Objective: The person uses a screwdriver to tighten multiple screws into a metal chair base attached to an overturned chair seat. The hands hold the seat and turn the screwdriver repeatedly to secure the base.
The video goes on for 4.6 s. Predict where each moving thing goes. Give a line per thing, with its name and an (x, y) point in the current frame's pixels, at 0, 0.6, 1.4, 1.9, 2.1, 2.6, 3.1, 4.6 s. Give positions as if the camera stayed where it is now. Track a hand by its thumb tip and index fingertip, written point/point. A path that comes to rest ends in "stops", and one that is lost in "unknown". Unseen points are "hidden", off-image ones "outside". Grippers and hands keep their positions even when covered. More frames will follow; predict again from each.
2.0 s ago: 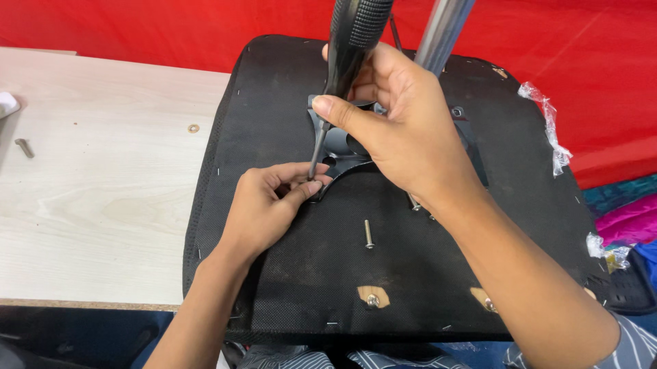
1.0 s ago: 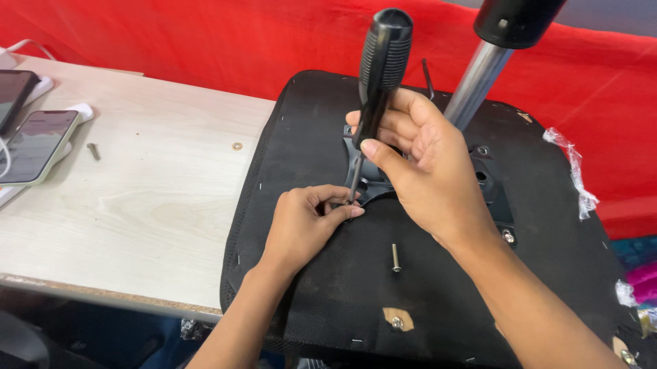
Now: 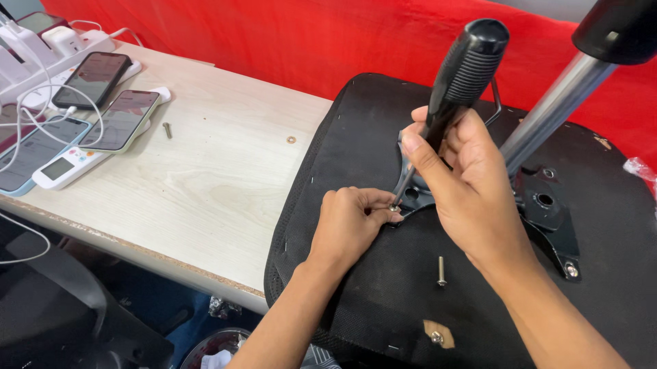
black-handled screwdriver: (443, 111) (473, 117) (464, 107) (470, 116) (465, 122) (451, 113) (458, 120) (459, 129)
left hand: (395, 209)/(393, 194) (397, 218)/(397, 204) (397, 219)/(394, 203) (403, 220)/(399, 205) (402, 222)/(407, 211) (407, 221)/(398, 207) (403, 215)/(391, 203) (384, 214)/(397, 203)
right hand: (409, 139)/(413, 115) (433, 146)/(445, 114) (447, 139)/(456, 93) (435, 140)/(447, 108) (431, 159)/(444, 113) (436, 139)/(434, 113) (421, 149)/(436, 105) (426, 153)/(469, 110)

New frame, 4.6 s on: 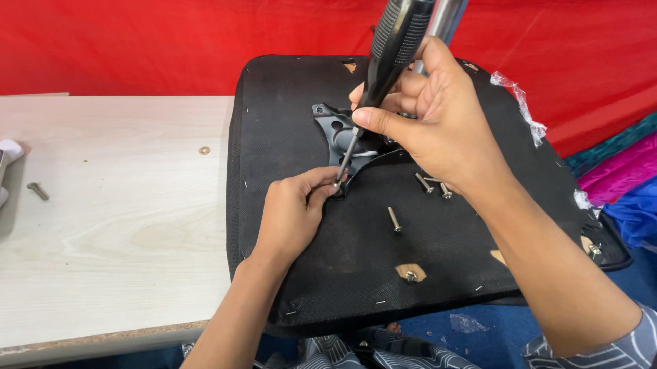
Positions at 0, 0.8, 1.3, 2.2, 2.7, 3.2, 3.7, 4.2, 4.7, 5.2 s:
black-handled screwdriver: (378, 82) (376, 76) (358, 78) (393, 67) (590, 63) (590, 89) (581, 91) (578, 93) (567, 95) (563, 90)
silver screw: (337, 186) (338, 183) (339, 186) (335, 170) (368, 182) (400, 193) stops
left hand: (333, 186)/(342, 172) (344, 192)/(334, 176) (342, 189)/(340, 175) (346, 175)/(336, 165) (412, 184)/(409, 162) (515, 161)/(531, 128) (509, 147)/(516, 145) (514, 149)/(512, 154) (508, 153)/(516, 148) (512, 158)/(514, 149)
right hand: (356, 114)/(381, 61) (361, 111)/(353, 67) (349, 120)/(348, 66) (360, 101)/(376, 39) (551, 84)/(578, 41) (566, 113)/(580, 68) (560, 114)/(568, 69) (555, 122)/(561, 74) (546, 126)/(552, 87) (559, 119)/(544, 87)

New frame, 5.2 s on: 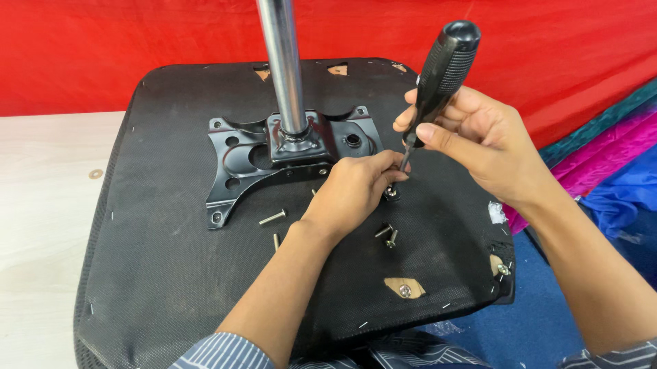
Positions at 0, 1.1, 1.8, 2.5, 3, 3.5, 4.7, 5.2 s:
black-handled screwdriver: (429, 103) (463, 102) (454, 100) (441, 110) (461, 110) (457, 99) stops
left hand: (399, 175)/(405, 164) (405, 176)/(407, 176) (402, 181)/(399, 177) (398, 186)/(397, 185) (406, 182)/(400, 179) (406, 176)/(401, 173) (408, 181)/(399, 173) (400, 184)/(411, 154)
right hand: (426, 135)/(413, 99) (437, 144)/(436, 115) (425, 137)/(434, 111) (419, 139)/(429, 118) (418, 133)/(426, 126) (426, 126)/(435, 100) (427, 135)/(428, 109) (430, 126)/(425, 101)

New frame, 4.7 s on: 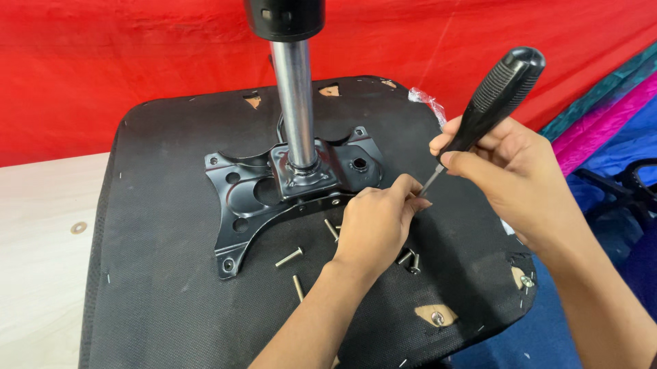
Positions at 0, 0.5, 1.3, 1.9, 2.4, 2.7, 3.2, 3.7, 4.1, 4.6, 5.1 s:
black-handled screwdriver: (474, 123) (470, 118) (458, 124) (469, 124) (467, 123) (488, 126) (465, 119) (475, 117) (490, 120) (486, 121) (498, 117)
left hand: (426, 201)/(415, 192) (419, 205)/(427, 173) (419, 200)/(420, 190) (418, 198)/(423, 193) (420, 199)/(424, 192) (419, 199)/(433, 178) (423, 200)/(426, 179) (422, 201)/(426, 192) (422, 202)/(424, 196) (423, 205)/(421, 194) (421, 201)/(429, 180)
right hand: (448, 156)/(444, 129) (450, 147)/(439, 120) (431, 165)/(432, 131) (447, 155)/(450, 132) (441, 153)/(454, 135) (456, 155)/(472, 100) (438, 153)/(442, 132) (443, 153)/(448, 129) (467, 155)/(462, 121) (466, 161)/(466, 130) (462, 146)/(465, 130)

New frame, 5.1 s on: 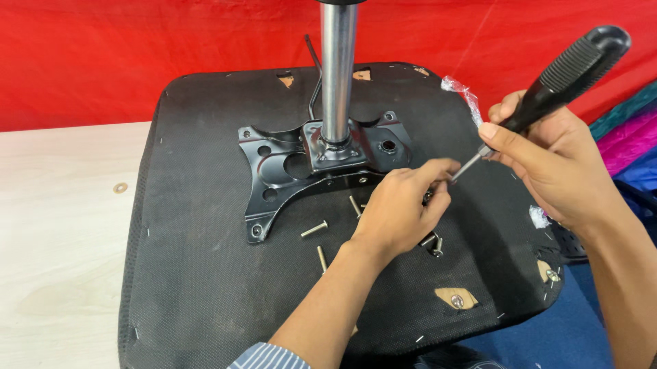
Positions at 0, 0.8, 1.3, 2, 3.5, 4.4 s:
black-handled screwdriver: (534, 105) (495, 109) (516, 121) (527, 120) (502, 112) (521, 100)
left hand: (446, 186)/(456, 166) (450, 186)/(446, 184) (452, 193)/(450, 188) (454, 191)/(453, 181) (467, 173)/(475, 156) (447, 183)/(475, 169)
right hand: (493, 133)/(498, 117) (477, 147)/(473, 118) (484, 158)/(489, 143) (514, 149)/(495, 135) (495, 144)/(479, 115) (491, 134)/(494, 101)

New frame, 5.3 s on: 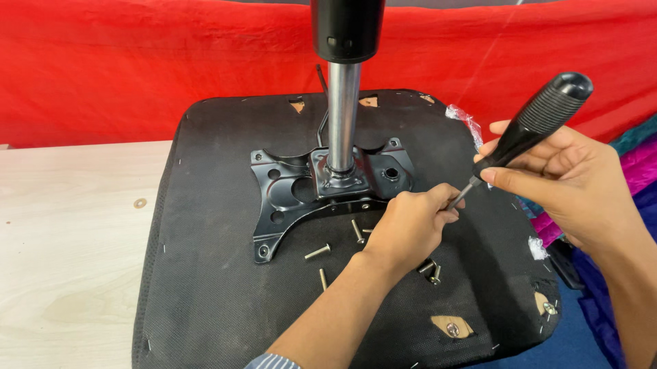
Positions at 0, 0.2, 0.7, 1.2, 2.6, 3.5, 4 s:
black-handled screwdriver: (512, 142) (512, 140) (505, 142) (511, 135) (501, 133) (501, 132) (513, 133)
left hand: (453, 210)/(457, 204) (456, 214)/(454, 203) (461, 199)/(472, 194) (462, 199)/(474, 198) (459, 201)/(458, 193) (454, 204)/(459, 194) (464, 197)/(473, 196)
right hand: (495, 177)/(497, 135) (490, 167)/(491, 138) (494, 169)/(499, 117) (490, 166)/(504, 121) (486, 168)/(487, 134) (477, 168)/(479, 142) (483, 168)/(487, 137)

